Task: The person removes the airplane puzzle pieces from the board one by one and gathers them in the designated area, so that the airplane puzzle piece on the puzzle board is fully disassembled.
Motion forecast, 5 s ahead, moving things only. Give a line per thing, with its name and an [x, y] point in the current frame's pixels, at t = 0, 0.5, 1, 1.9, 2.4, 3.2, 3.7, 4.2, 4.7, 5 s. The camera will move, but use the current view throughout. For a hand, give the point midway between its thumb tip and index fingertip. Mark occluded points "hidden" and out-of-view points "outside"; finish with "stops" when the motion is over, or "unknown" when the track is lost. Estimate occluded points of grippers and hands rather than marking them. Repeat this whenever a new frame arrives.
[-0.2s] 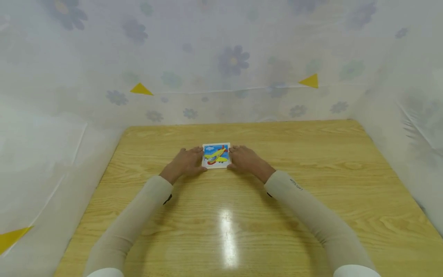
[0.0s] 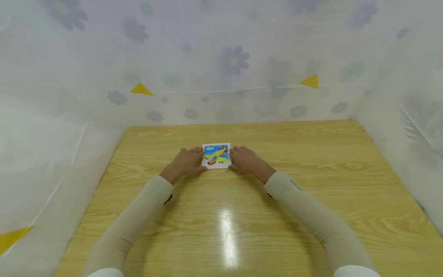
white airplane puzzle board: [217, 156] [219, 156] [227, 157] [242, 162] [249, 167] [253, 173] stops
right hand: [233, 164] [237, 165] [245, 166] [261, 173] [268, 179] [272, 184] [272, 183] [259, 177] [253, 176] [252, 178]

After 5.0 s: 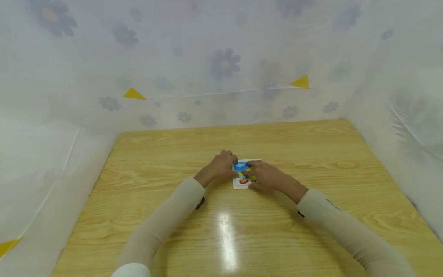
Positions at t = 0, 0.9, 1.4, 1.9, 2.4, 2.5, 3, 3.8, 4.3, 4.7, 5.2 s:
blue puzzle piece with cloud: [239, 165] [239, 166] [239, 165] [239, 165] [239, 164] [238, 164] [221, 162] [196, 164] [192, 167] stops
left hand: [240, 169] [240, 169] [240, 169] [239, 162] [240, 161] [240, 160] [222, 157] [197, 159] stops

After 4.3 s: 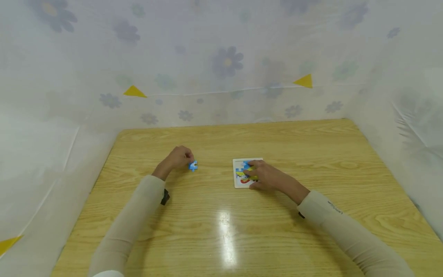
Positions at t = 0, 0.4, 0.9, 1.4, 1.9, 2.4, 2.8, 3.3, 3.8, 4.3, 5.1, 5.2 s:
left hand: [194, 161] [195, 161] [196, 159] [215, 155] [233, 158] [244, 163] [246, 165] [247, 166] [247, 167] [247, 166] [248, 160] [248, 160]

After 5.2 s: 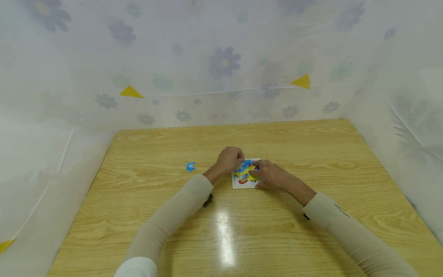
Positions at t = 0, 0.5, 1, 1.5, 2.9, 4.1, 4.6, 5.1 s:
blue sky puzzle piece: [246, 164] [239, 161] [223, 160] [208, 161] [203, 165] stops
left hand: [246, 160] [238, 159] [221, 156] [207, 157] [202, 162] [219, 155] [234, 156] [247, 160]

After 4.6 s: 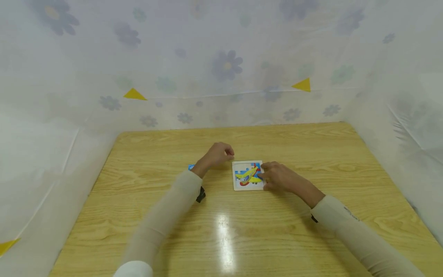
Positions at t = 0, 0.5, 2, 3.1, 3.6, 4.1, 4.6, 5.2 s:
puzzle piece with red airplane tail: [256, 166] [256, 166] [256, 167] [257, 165] [247, 165] [234, 165] [224, 166] [218, 166]
left hand: [236, 158] [248, 162] [255, 169] [256, 162] [247, 161] [233, 161] [222, 162] [216, 162]

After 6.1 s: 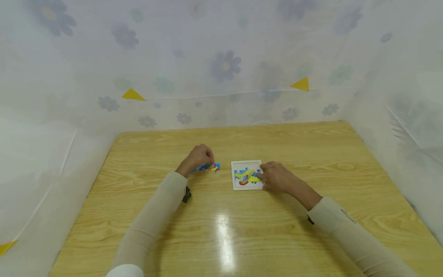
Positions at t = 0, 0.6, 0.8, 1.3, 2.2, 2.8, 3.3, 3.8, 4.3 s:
left hand: [215, 162] [228, 165] [232, 166] [239, 171] [241, 176] [242, 175] [240, 170] [239, 170] [232, 166]
right hand: [262, 183] [258, 181] [255, 181] [250, 186] stops

